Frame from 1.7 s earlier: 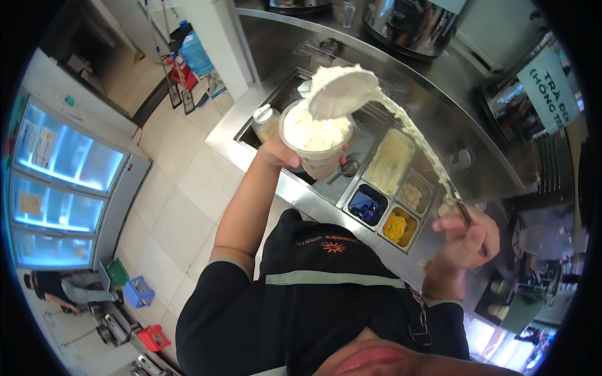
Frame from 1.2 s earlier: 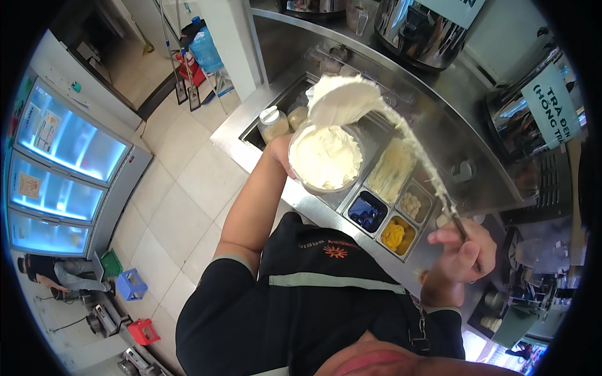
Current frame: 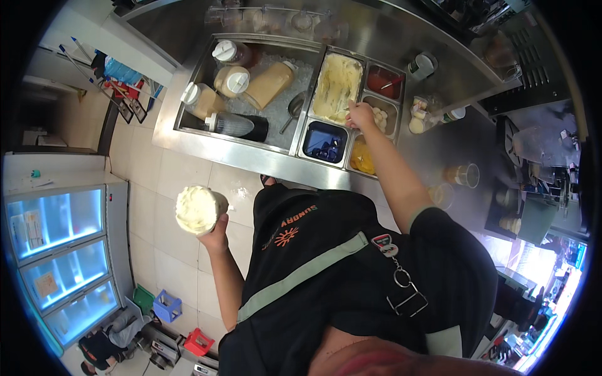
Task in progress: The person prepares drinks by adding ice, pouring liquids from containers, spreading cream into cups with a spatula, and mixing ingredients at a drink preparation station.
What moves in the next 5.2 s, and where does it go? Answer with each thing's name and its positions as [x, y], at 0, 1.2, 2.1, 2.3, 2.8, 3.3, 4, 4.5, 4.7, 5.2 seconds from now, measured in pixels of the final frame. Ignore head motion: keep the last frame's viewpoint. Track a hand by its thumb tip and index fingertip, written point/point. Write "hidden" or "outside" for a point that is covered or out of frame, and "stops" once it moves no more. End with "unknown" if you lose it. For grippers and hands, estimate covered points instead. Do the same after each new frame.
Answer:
cream-topped drink cup: [200, 210] [399, 268] [512, 268] [521, 252] [524, 229] [522, 232] [522, 232] [522, 232] hidden hidden
labelled clear cup with amber syrup: [461, 175] [461, 175] [461, 175] [461, 175] [461, 175] [461, 175] [461, 175] [450, 152] [456, 161] [398, 248]
left hand: [227, 213]/[196, 193] [368, 265]/[386, 226] [493, 264]/[501, 252] [505, 253]/[511, 240] [511, 230]/[513, 217] [486, 252]/[485, 242] [389, 309]/[382, 307] [364, 318]/[355, 314] [375, 300]/[365, 293] [402, 287]/[393, 220]
right hand: [350, 99]/[349, 111] outside [511, 350]/[510, 342] [492, 307]/[490, 305] [458, 306]/[456, 307] [488, 258]/[486, 258] [471, 215]/[474, 198] [451, 156]/[451, 128] [463, 169]/[457, 139] [437, 256]/[416, 205]

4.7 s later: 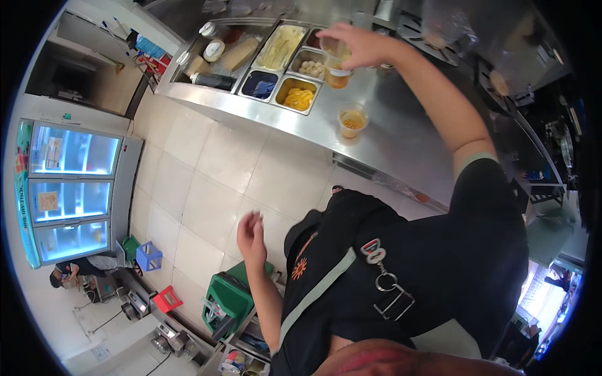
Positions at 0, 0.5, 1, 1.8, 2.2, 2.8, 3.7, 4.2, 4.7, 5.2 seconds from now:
labelled clear cup with amber syrup: [338, 62] [195, 98] [184, 79] [133, 62] [120, 59] [118, 63] [150, 81] stops
labelled clear cup with orange syrup: [352, 122] [352, 122] [350, 123] [153, 50] [133, 60] [135, 65] [148, 75] [183, 90] [182, 95] [180, 95]
left hand: [259, 223]/[251, 212] [199, 125]/[226, 89] [182, 97]/[207, 76] [130, 80]/[153, 63] [120, 75]/[142, 59] [122, 78]/[140, 65] [168, 90]/[163, 82] [164, 106]/[153, 98] [147, 110]/[136, 109] [183, 98]/[169, 92]
right hand: [344, 66]/[319, 36] [203, 75]/[193, 46] [355, 106]/[386, 114] [170, 30]/[160, 32] [138, 45]/[136, 44] [134, 49]/[134, 48] [138, 63]/[141, 61] [172, 93]/[165, 84] outside [181, 42]/[184, 40]

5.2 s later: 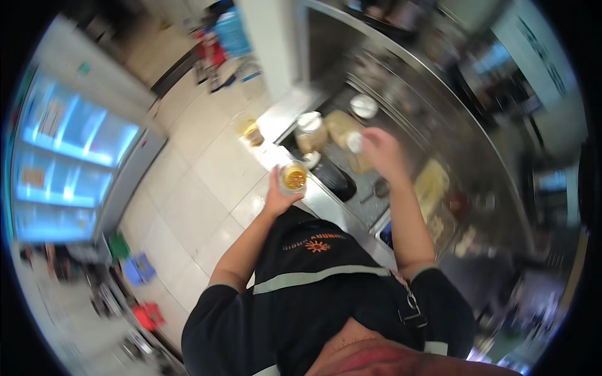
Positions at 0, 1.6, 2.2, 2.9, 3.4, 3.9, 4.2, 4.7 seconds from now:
labelled clear cup with orange syrup: [293, 178] [165, 349] [149, 372] outside stops
left hand: [305, 195]/[281, 165] [158, 345]/[163, 355] [144, 369]/outside [146, 375]/outside [148, 375]/outside stops
right hand: [367, 142]/[366, 135] [145, 275]/[146, 272] [142, 297]/[145, 296] [148, 347]/[146, 343] [147, 349]/[145, 346] [151, 349]/[151, 347] [151, 350]/[154, 350] [149, 347]/[150, 345]

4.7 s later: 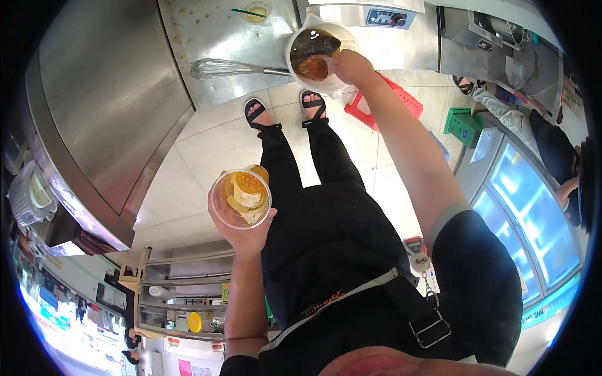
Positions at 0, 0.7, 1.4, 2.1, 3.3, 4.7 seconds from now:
labelled clear cup with orange syrup: [243, 197] [268, 127] [300, 82] [293, 89] [467, 349] [365, 352]
small clear measuring cup: [314, 68] [333, 53] [343, 64] [337, 70] hidden hidden
left hand: [278, 210]/[217, 182] [293, 139]/[252, 107] [328, 93]/[304, 59] [318, 103]/[280, 74] [445, 361]/[482, 339] [366, 358]/[362, 353]
right hand: [335, 66]/[336, 66] [356, 63]/[350, 61] [353, 94]/[356, 86] [355, 96]/[354, 91] [331, 276]/[330, 274] [365, 354]/[365, 350]

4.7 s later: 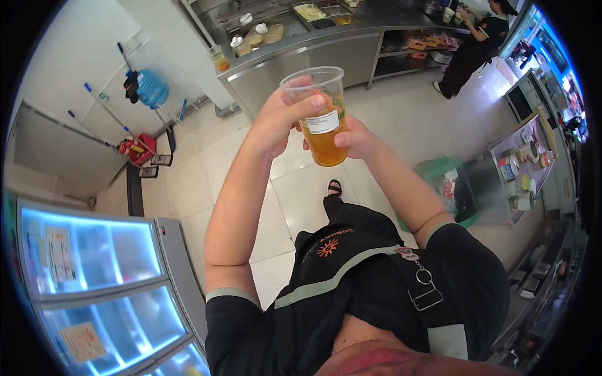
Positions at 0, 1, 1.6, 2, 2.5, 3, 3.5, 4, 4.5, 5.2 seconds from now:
labelled clear cup with orange syrup: [320, 117] [239, 45] [237, 32] [240, 35] [266, 23] [272, 14] [289, 21] outside outside outside
metal ice scoop: hidden [287, 19] [302, 49] [291, 32] [287, 12] [303, 5] [295, 35] stops
left hand: [320, 97]/[310, 80] [249, 47]/[234, 43] [245, 28]/[227, 36] [250, 34]/[234, 35] [272, 24]/[261, 20] [279, 16]/[269, 12] [296, 24]/[285, 17] outside outside outside
right hand: [338, 137]/[305, 104] [298, 31]/[298, 36] [306, 54]/[313, 57] [299, 34]/[303, 34] outside outside [318, 24]/[320, 28] outside outside [468, 114]/[467, 115]

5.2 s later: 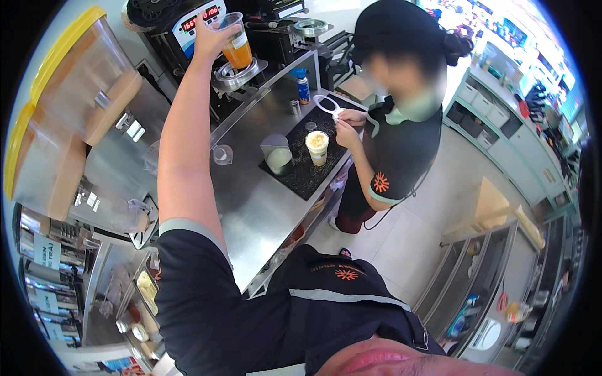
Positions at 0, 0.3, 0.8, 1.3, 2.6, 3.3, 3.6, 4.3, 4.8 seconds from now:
milk tea jug with white lid: [143, 328] [143, 328] [143, 328] [143, 328] [143, 329] [110, 355] [128, 356] [133, 365] [133, 365]
left hand: [237, 26]/[203, 13] [225, 37]/[197, 27] [251, 97]/[223, 82] outside outside [136, 367]/[124, 358] [136, 364]/[125, 355] [145, 370]/[134, 363] [145, 370]/[134, 361]
right hand: [394, 313]/[393, 310] [425, 279]/[424, 277] [379, 207]/[380, 208] [300, 267]/[303, 265] [146, 324]/[147, 321] [108, 340]/[111, 352] outside [125, 362]/[128, 359] [124, 364]/[120, 357]

